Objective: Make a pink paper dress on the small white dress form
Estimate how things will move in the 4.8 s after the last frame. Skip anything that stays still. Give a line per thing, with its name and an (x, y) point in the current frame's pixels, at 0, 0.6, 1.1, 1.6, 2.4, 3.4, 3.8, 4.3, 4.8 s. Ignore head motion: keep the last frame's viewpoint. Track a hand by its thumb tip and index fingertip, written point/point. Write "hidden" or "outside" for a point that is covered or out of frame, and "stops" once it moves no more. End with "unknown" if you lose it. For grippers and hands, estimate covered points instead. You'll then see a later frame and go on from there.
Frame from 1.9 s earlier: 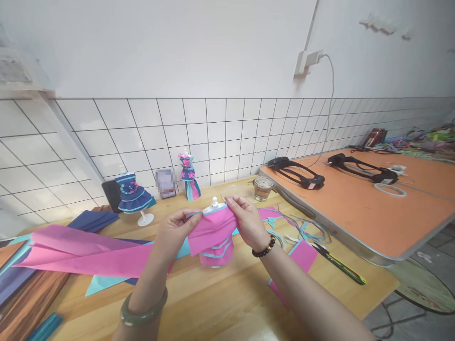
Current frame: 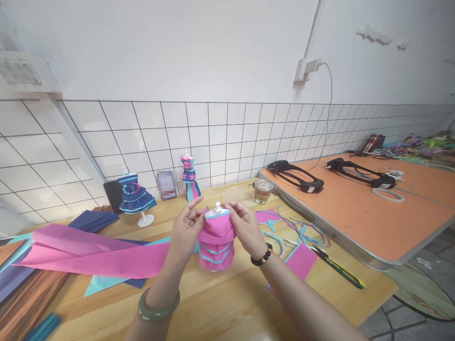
pink paper piece with blue trim: (216, 228) (219, 229) (222, 230) (228, 235) (230, 242) (230, 226) (230, 224) (228, 231) (226, 236)
white dress form with pink tiered skirt: (217, 251) (217, 252) (218, 253) (222, 255) (225, 257) (223, 246) (223, 244) (225, 250) (230, 253)
left hand: (209, 213)/(202, 198) (212, 216)/(212, 215) (217, 220)/(214, 215) (218, 227)/(218, 222) (224, 233)/(228, 225) (215, 220)/(213, 204) (214, 220)/(213, 207) (219, 222)/(217, 214) (222, 229)/(227, 216)
right hand: (225, 205)/(222, 208) (226, 207)/(223, 210) (228, 207)/(225, 210) (237, 211)/(233, 217) (236, 232)/(232, 225) (242, 215)/(235, 210) (242, 213)/(235, 210) (238, 227)/(233, 217) (237, 237)/(228, 227)

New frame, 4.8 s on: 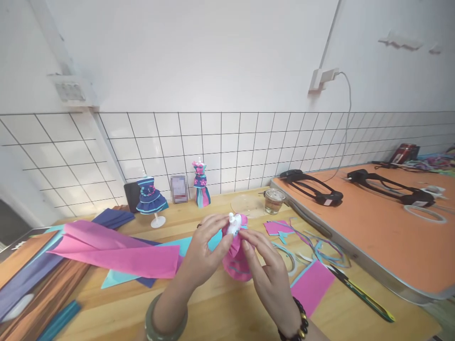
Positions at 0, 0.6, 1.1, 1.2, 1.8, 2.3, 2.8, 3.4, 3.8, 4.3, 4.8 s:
right hand: (245, 245)/(237, 234) (240, 240)/(235, 243) (237, 233)/(233, 238) (237, 235)/(233, 241) (238, 233)/(233, 235) (240, 232)/(233, 232) (239, 230)/(240, 233) (239, 229)/(242, 227) (241, 231)/(244, 227) (244, 233)/(241, 227) (242, 236)/(238, 236)

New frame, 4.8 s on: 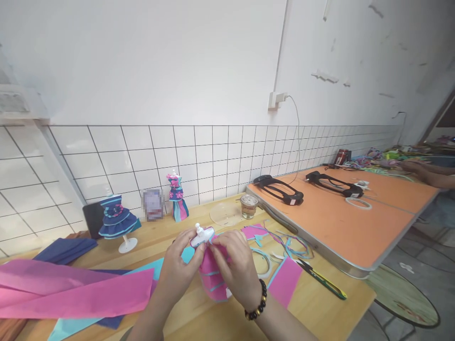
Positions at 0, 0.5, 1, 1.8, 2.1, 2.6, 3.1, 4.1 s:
pink paper piece with blue trim: (208, 252) (208, 252) (215, 250) (216, 249) (219, 244) (219, 245) (221, 244) (218, 252)
white dress form with pink tiered skirt: (213, 275) (212, 275) (218, 271) (220, 271) (221, 268) (222, 266) (223, 267) (220, 271)
left hand: (202, 244)/(203, 233) (203, 244)/(204, 232) (204, 244)/(203, 232) (203, 241)/(202, 225) (211, 248)/(206, 233) (203, 247)/(211, 243) (206, 250)/(215, 247) (209, 246)/(203, 227)
right hand: (215, 247)/(212, 248) (215, 248)/(210, 247) (225, 233)/(220, 226) (224, 229)/(217, 226) (227, 225)/(220, 221) (228, 225)/(221, 220) (229, 224)/(223, 221) (227, 232)/(219, 223)

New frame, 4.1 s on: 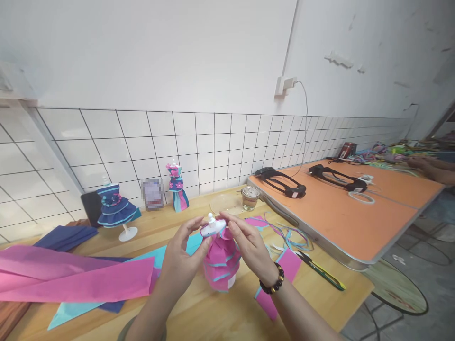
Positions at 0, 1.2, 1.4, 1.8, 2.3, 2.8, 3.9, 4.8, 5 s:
right hand: (229, 224)/(220, 214) (219, 240)/(214, 240) (220, 239)/(214, 240) (219, 240)/(219, 238) (225, 239)/(224, 240) (222, 240)/(219, 242) (220, 244)/(213, 239) (216, 232)/(222, 223) (219, 231)/(225, 222)

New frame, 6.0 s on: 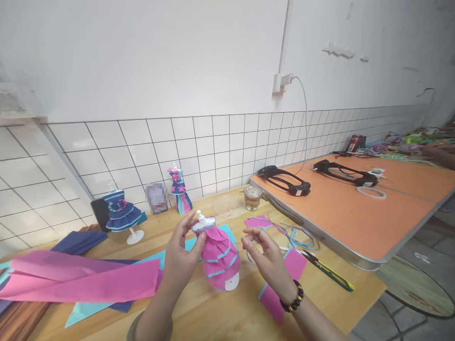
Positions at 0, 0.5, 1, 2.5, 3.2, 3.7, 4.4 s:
pink paper piece with blue trim: (213, 238) (208, 222) (197, 222) (216, 215) (230, 214) (214, 243) (191, 232)
white dress form with pink tiered skirt: (220, 259) (217, 246) (203, 246) (214, 242) (234, 244) (222, 258) (196, 257)
left hand: (204, 233)/(194, 213) (204, 214)/(194, 198) (193, 215)/(184, 200) (203, 221)/(206, 219) (204, 220)/(207, 221) (204, 218)/(211, 220) (185, 210)/(183, 219)
right hand: (245, 239)/(245, 234) (268, 262)/(265, 259) (232, 221)/(231, 219) (221, 200)/(223, 191) (234, 196)/(229, 190) (214, 223)/(201, 210) (207, 229)/(207, 221)

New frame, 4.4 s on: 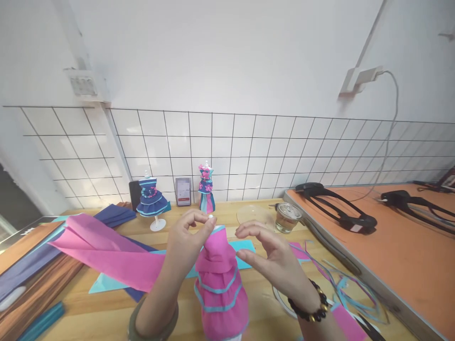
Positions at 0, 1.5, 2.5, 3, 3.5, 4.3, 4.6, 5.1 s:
pink paper piece with blue trim: (218, 247) (204, 241) (219, 241) (246, 270) (237, 281) (240, 275) (241, 279) (243, 280)
white dress form with pink tiered skirt: (220, 284) (213, 285) (220, 272) (238, 295) (231, 307) (228, 302) (228, 305) (229, 306)
left hand: (214, 218)/(210, 229) (198, 210)/(194, 222) (214, 214)/(212, 218) (244, 247)/(241, 241) (235, 254)/(233, 241) (224, 257)/(228, 246) (233, 268)/(235, 253) (237, 271)/(237, 258)
right hand: (239, 252)/(239, 241) (218, 263)/(211, 267) (237, 254)/(228, 258) (275, 279)/(276, 266) (251, 264)/(243, 259) (256, 257)/(248, 251) stops

